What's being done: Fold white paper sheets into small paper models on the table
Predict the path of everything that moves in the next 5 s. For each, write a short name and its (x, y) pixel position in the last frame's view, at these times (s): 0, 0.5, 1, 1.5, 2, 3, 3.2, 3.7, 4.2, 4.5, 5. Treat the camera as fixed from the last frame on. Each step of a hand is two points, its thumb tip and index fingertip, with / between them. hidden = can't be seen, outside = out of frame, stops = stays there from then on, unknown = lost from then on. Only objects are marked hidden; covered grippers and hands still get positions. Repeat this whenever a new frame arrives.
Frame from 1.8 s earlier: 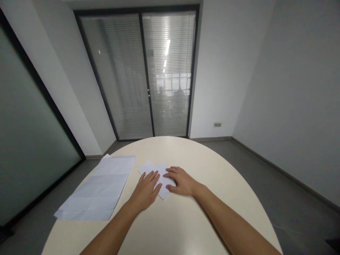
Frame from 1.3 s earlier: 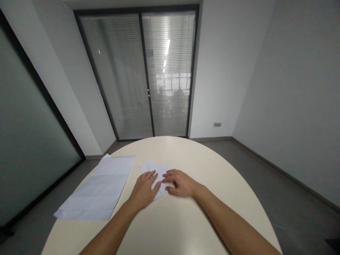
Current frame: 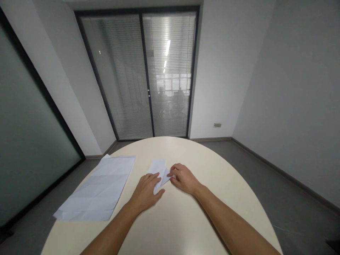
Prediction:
small folded white paper: (159, 175) (162, 173) (164, 173) (165, 171) (166, 168) (165, 179) (163, 180) (164, 179) (167, 183) (166, 181) (164, 179)
left hand: (162, 190)/(162, 179) (159, 183)/(163, 182) (156, 178)/(158, 178) (152, 176)/(153, 176) (152, 174)/(152, 172) (151, 179)/(151, 176) (151, 180)/(154, 172) (161, 187)/(165, 178) (163, 196)/(170, 184) (163, 192)/(167, 183) (161, 188)/(163, 179)
right hand: (172, 178)/(168, 177) (172, 182)/(167, 176) (173, 172)/(171, 174) (175, 170)/(175, 170) (177, 166)/(178, 165) (178, 171)/(172, 165) (166, 187)/(162, 174) (166, 182)/(166, 170) (169, 182)/(167, 169) (168, 183)/(162, 174) (168, 187)/(166, 170)

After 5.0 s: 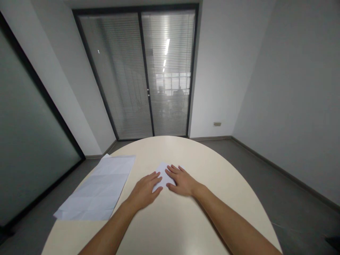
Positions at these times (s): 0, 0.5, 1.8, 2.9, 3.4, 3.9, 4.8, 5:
small folded white paper: (164, 178) (163, 178) (163, 173) (165, 173) stops
left hand: (161, 188)/(163, 179) (161, 188)/(162, 178) (157, 179)/(158, 182) (154, 182)/(163, 180) (155, 184)/(164, 182) (156, 181)/(160, 180) (150, 179)/(146, 171) (151, 177)/(148, 174)
right hand: (168, 186)/(165, 170) (168, 185)/(162, 174) (169, 175)/(169, 177) (176, 172)/(172, 169) (175, 172)/(171, 170) (174, 172)/(175, 166) (175, 174)/(180, 169) (179, 176)/(181, 170)

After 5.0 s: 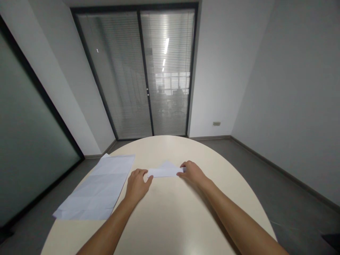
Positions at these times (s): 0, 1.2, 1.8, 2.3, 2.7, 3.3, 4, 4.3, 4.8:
left hand: (150, 176)/(147, 172) (150, 178)/(151, 179) (150, 174)/(150, 175) (150, 179)/(153, 173) (152, 179)/(151, 180) (151, 178)/(151, 175) (153, 178)/(153, 178) (150, 177)/(150, 173) (159, 184)/(164, 177)
right hand: (178, 174)/(181, 168) (176, 177)/(178, 170) (176, 174)/(178, 171) (181, 171)/(182, 170) (181, 172)/(183, 171) (180, 171)/(177, 169) (178, 172)/(175, 167) (180, 170)/(176, 164) (180, 171)/(174, 170)

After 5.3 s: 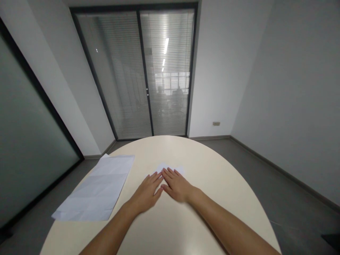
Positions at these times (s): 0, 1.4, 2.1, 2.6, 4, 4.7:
left hand: (161, 189)/(165, 177) (160, 187)/(166, 176) (165, 189)/(168, 174) (158, 183)/(162, 176) (151, 173)/(155, 166) (159, 183)/(165, 176)
right hand: (163, 184)/(161, 171) (166, 182)/(161, 171) (166, 183)/(164, 170) (165, 182)/(164, 170) (172, 172)/(163, 165) (168, 170)/(165, 164)

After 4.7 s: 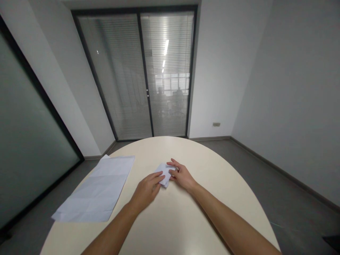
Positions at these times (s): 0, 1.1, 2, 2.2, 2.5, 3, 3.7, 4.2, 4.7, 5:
left hand: (159, 184)/(166, 177) (159, 180)/(161, 178) (157, 183)/(161, 179) (158, 183)/(160, 178) (160, 183)/(163, 183) (162, 185)/(165, 184) (160, 184)/(163, 177) (163, 185)/(170, 181) (164, 192)/(168, 182) (162, 187)/(162, 177)
right hand: (168, 171)/(165, 165) (168, 177)/(165, 176) (165, 185)/(163, 186) (165, 190)/(162, 188) (166, 189)/(161, 175) (166, 188)/(162, 174) (167, 184)/(167, 169) (166, 184)/(166, 169) (170, 180)/(168, 168) (173, 174)/(174, 178)

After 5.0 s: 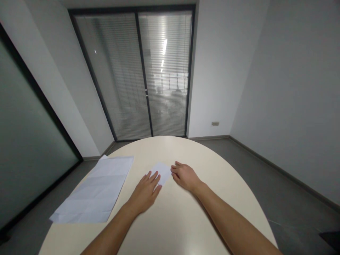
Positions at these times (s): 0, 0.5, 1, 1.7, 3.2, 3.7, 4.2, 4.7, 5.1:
small folded white paper: (162, 175) (163, 175) (167, 180) (166, 181) (166, 183) stops
left hand: (161, 186)/(161, 176) (161, 187)/(162, 177) (162, 190)/(169, 186) (159, 187)/(165, 181) (155, 179)/(157, 179) (154, 181)/(158, 175) (154, 184)/(163, 180) (154, 184)/(163, 180) (160, 186)/(164, 186)
right hand: (173, 173)/(173, 177) (173, 172)/(174, 172) (168, 190)/(164, 173) (169, 181)/(165, 180) (170, 176)/(165, 167) (171, 176)/(165, 175) (165, 183)/(160, 178) (162, 186)/(165, 171) (165, 187)/(165, 171)

